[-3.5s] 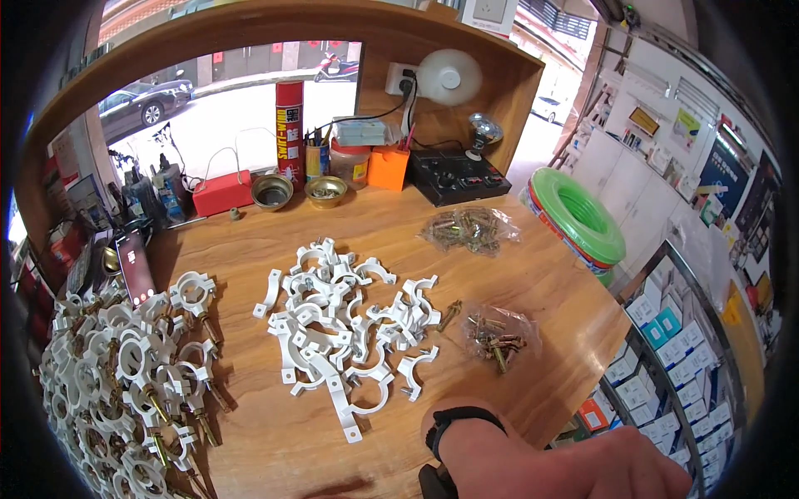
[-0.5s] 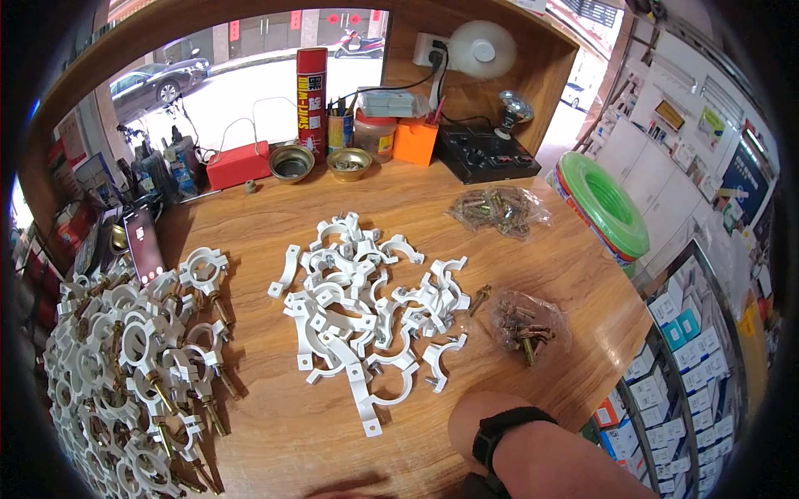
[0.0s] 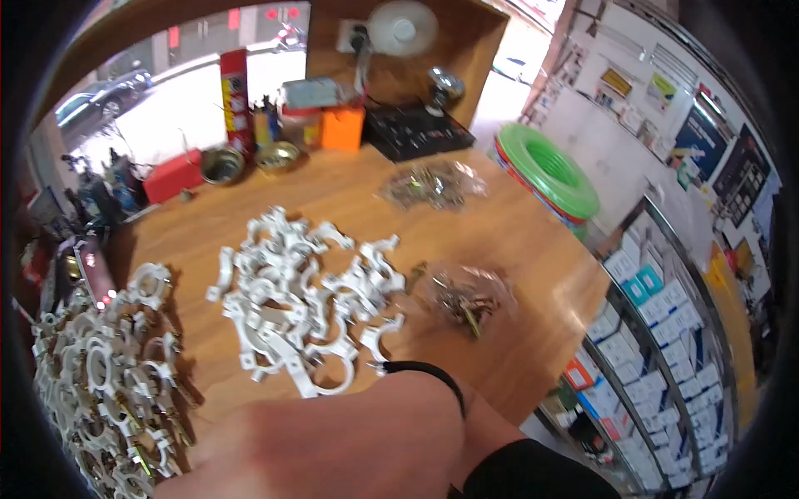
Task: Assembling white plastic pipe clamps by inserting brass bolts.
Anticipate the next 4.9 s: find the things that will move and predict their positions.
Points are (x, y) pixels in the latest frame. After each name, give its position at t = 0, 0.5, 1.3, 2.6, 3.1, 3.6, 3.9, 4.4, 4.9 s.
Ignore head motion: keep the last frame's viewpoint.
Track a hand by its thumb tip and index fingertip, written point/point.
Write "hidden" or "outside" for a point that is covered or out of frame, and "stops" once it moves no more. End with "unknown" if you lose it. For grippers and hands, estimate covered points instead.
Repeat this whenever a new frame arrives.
left hand: (294, 493)/(327, 493) (292, 485)/(325, 488) outside outside outside outside outside outside outside

